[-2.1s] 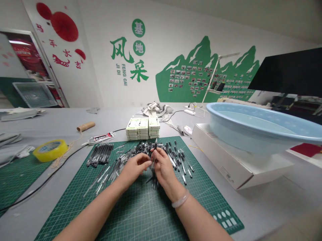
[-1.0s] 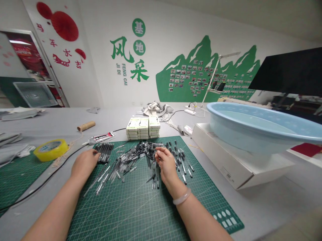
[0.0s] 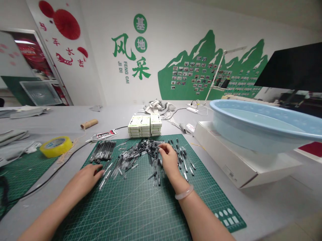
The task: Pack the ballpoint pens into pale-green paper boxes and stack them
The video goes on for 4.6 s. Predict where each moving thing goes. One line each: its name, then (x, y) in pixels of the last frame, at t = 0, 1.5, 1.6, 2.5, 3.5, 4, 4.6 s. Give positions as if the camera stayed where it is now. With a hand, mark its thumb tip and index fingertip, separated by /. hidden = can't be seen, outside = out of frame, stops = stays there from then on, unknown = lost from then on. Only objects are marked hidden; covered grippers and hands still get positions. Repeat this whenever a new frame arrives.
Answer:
bunch of clear pen barrels: (107, 175) (129, 164) (129, 164) (129, 164) (129, 164) (129, 164) hidden
left hand: (103, 170)/(103, 167) (120, 142)/(124, 141) (122, 143)/(126, 142) (97, 164)/(94, 167) (125, 159)/(125, 158) (125, 151)/(125, 154) (148, 160)/(147, 162)
right hand: (161, 149)/(159, 147) (158, 151)/(156, 149) (159, 151)/(156, 149) (158, 152)/(155, 149) (163, 151)/(160, 149) (160, 157)/(159, 157) (158, 159)/(158, 157)

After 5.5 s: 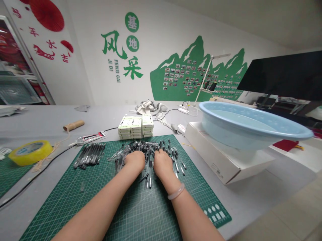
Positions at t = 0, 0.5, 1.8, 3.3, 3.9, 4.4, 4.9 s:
black-capped ballpoint pen: hidden hidden (126, 141) (112, 157) (99, 151) hidden hidden
left hand: (141, 161)/(141, 160) (141, 164)/(140, 162) (128, 143)/(127, 140) (115, 165)/(114, 164) (103, 146)/(105, 146) (102, 152)/(103, 151) (115, 153)/(117, 153)
right hand: (159, 158)/(156, 157) (159, 161)/(157, 160) (136, 164)/(135, 161) (144, 154)/(140, 154) (147, 151)/(144, 151) stops

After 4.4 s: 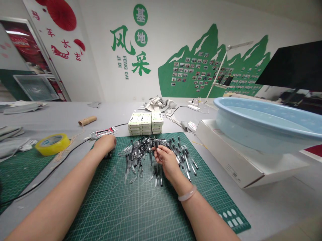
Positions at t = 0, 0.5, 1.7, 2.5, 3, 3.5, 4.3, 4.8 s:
black-capped ballpoint pen: (156, 145) (156, 145) (148, 148) (146, 150) (144, 151) (144, 152) (117, 131) (112, 147)
left hand: (114, 147)/(115, 146) (126, 149)/(127, 149) (145, 143)/(145, 142) (144, 147)/(144, 145) (143, 148)/(144, 146) (143, 148)/(144, 148) (123, 134)/(124, 133) (113, 143)/(109, 143)
right hand: (157, 149)/(154, 149) (157, 149)/(154, 149) (152, 154)/(149, 152) (151, 153)/(149, 159) (149, 155)/(149, 157) (148, 159)/(149, 159) (147, 156)/(147, 158) (150, 156)/(150, 156)

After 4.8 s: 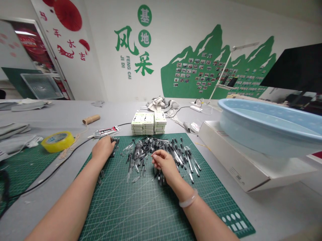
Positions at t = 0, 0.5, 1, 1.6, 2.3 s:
left hand: (116, 142)/(112, 141) (107, 160)/(103, 163) (129, 158)/(129, 159) unknown
right hand: (154, 155)/(153, 156) (153, 157)/(153, 157) (164, 149)/(162, 149) (157, 160)/(157, 153) (155, 161)/(157, 158)

